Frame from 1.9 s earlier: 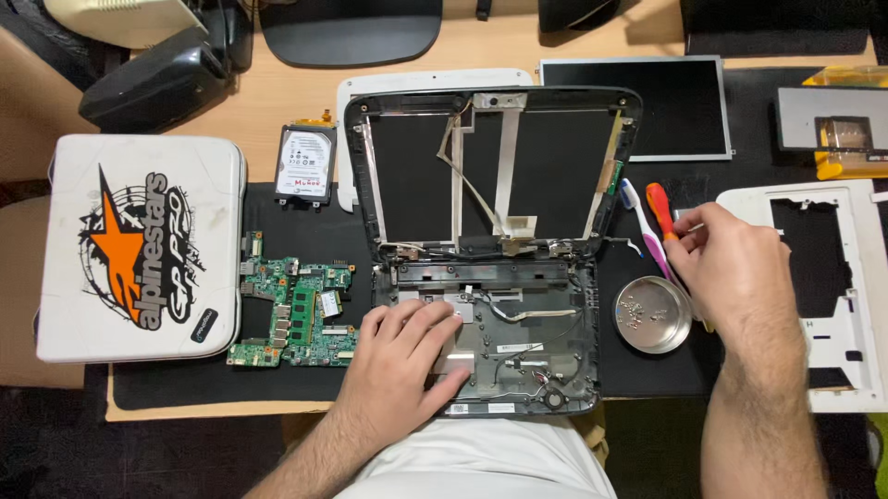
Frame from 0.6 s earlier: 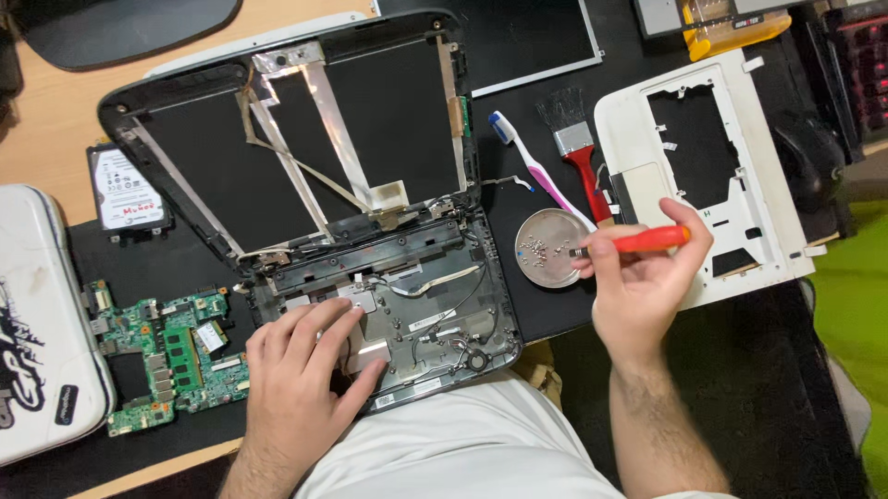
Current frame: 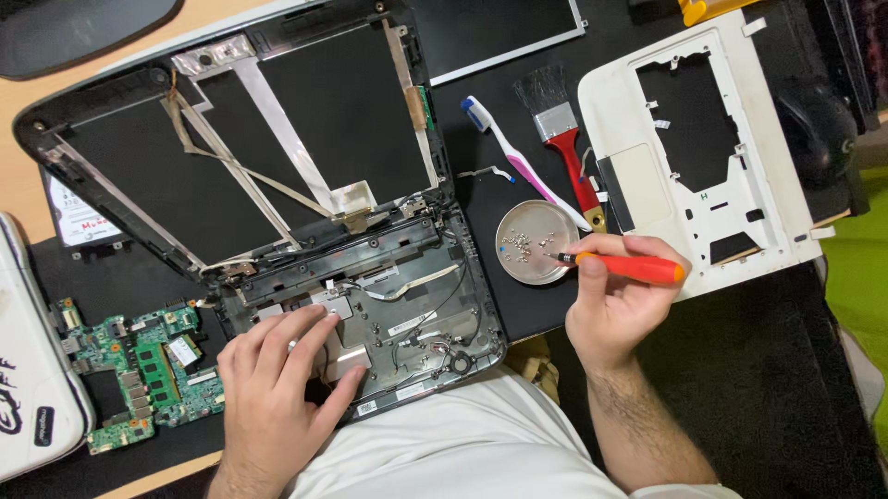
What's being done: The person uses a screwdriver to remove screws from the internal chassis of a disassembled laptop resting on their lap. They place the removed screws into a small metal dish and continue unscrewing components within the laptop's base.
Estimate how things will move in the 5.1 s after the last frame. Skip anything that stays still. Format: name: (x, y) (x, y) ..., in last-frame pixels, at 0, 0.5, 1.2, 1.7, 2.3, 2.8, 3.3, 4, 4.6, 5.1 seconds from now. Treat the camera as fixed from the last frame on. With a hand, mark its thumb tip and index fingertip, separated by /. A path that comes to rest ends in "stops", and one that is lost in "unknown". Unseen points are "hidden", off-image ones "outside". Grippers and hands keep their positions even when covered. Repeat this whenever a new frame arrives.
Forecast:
red-orange screwdriver: (629, 266) (643, 275) (631, 262) (609, 250) (614, 249) (517, 302) (410, 296) (379, 270) (373, 263) (371, 265)
left hand: (359, 366)/(331, 317) (359, 366)/(332, 319) (360, 363)/(332, 318) (358, 364)/(331, 319) (358, 363)/(330, 317) (350, 367)/(323, 323) (345, 364)/(300, 314) (346, 359)/(318, 323) stops
right hand: (592, 257)/(631, 251) (616, 264)/(650, 257) (598, 249)/(637, 248) (574, 234)/(615, 239) (577, 234)/(620, 239) (484, 314)/(519, 284) (379, 321)/(406, 282) (358, 293)/(381, 240) (353, 286)/(373, 248) (350, 287)/(372, 250)

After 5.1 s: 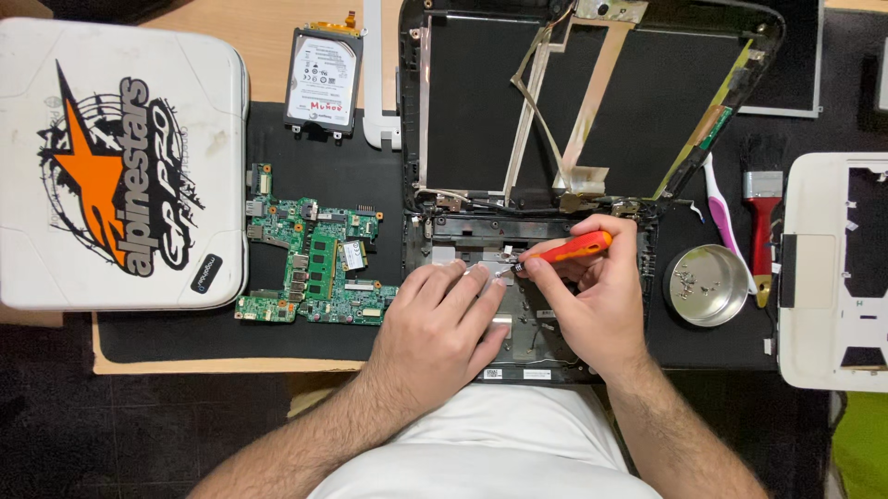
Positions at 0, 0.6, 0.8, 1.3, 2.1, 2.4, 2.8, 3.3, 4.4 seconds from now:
red-orange screwdriver: (566, 251) (579, 261) (569, 264) (550, 274) (540, 277) (541, 279) (532, 277) (523, 276) (520, 277)
right hand: (532, 263)/(575, 238) (548, 270)/(587, 240) (546, 274)/(577, 236) (526, 282)/(554, 245) (524, 288)/(538, 247) (526, 289)/(539, 252) (519, 291)/(543, 252) (513, 284)/(540, 267) (515, 288)/(531, 276)

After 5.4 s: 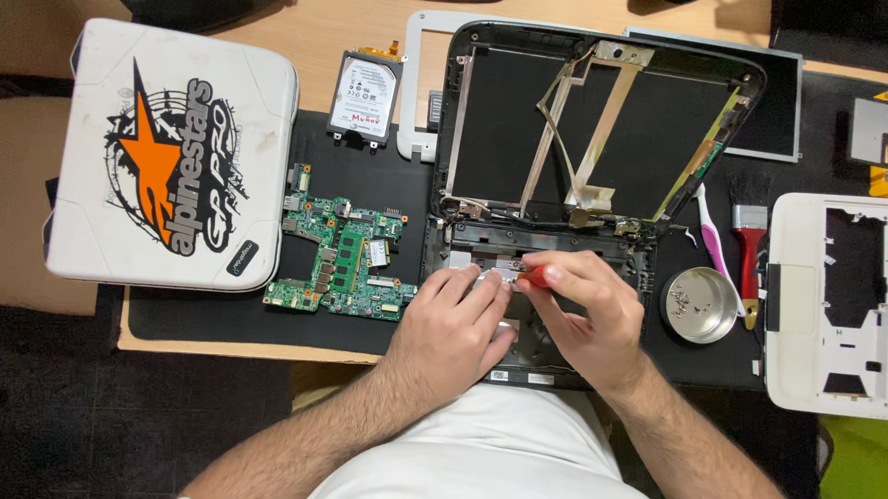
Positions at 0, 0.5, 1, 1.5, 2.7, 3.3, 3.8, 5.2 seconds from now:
right hand: (527, 281)/(540, 269) (528, 277)/(548, 258) (519, 276)/(556, 255) (529, 277)/(552, 259) (528, 280)/(551, 250) (526, 284)/(553, 264) (524, 278)/(554, 255) (521, 282)/(543, 265)

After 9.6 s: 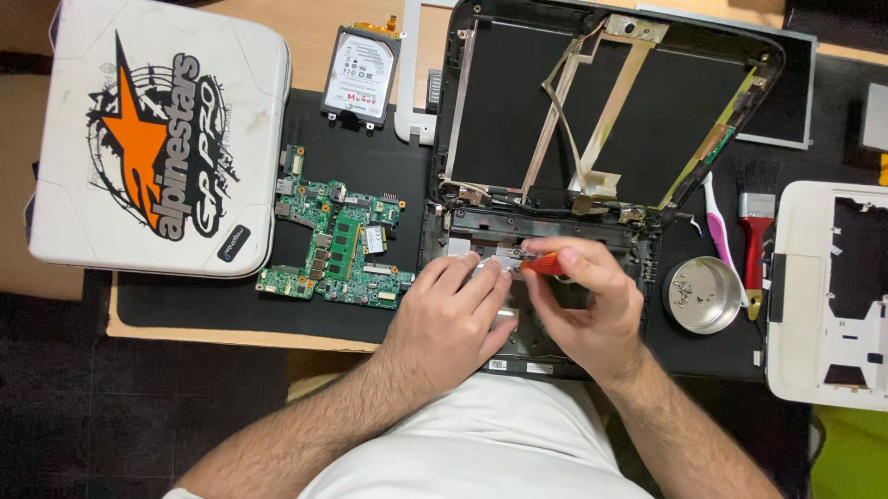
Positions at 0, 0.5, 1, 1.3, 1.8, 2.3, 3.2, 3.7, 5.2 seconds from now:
red-orange screwdriver: (542, 263) (538, 266) (594, 284) (602, 366) (791, 334) (773, 317) (796, 315) (790, 309) (802, 324)
left hand: (513, 316)/(507, 277) (510, 311)/(508, 264) (449, 318)/(439, 280) (464, 321)/(460, 300) (484, 347)/(459, 311) (482, 337)/(466, 330) (482, 336)/(473, 333) (484, 336)/(473, 332) (682, 296)/(679, 291)
right hand: (519, 269)/(552, 253) (524, 268)/(549, 257) (562, 303)/(640, 272) (578, 378)/(637, 346) (764, 322)/(862, 345) (747, 309)/(827, 326) (778, 305)/(863, 322) (768, 297)/(852, 315) (773, 311)/(855, 324)

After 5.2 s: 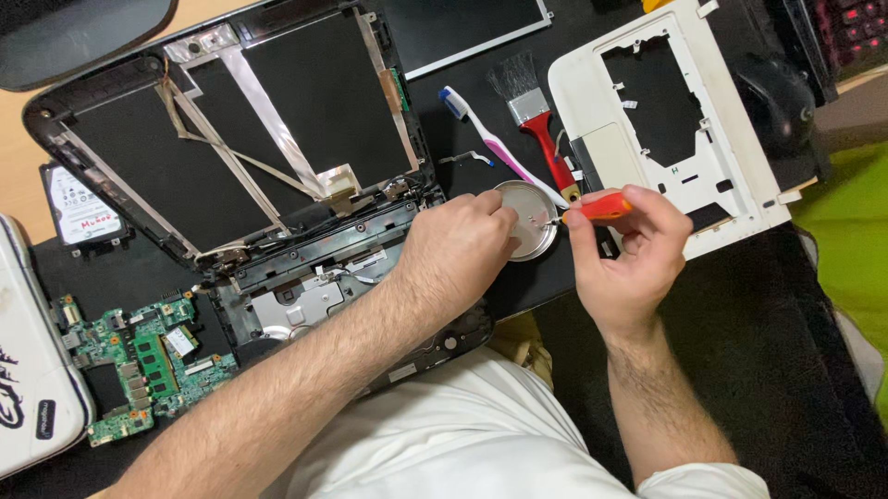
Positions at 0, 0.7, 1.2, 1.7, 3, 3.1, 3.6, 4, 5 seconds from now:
red-orange screwdriver: (597, 209) (594, 214) (555, 209) (563, 208) (593, 207) (591, 208) (524, 270) (452, 301) (337, 381)
left hand: (507, 231)/(501, 228) (497, 243)/(491, 246) (451, 254)/(448, 256) (483, 233)/(478, 239) (514, 228)/(502, 231) (511, 230)/(502, 234) (348, 339)/(331, 355) (333, 318)/(336, 326) (323, 395)/(316, 375)
right hand: (572, 209)/(634, 188) (566, 217)/(641, 188) (534, 212)/(591, 187) (541, 211)/(603, 186) (568, 204)/(646, 180) (564, 205)/(642, 180) (507, 277)/(569, 245) (440, 310)/(486, 275) (335, 395)/(368, 366)

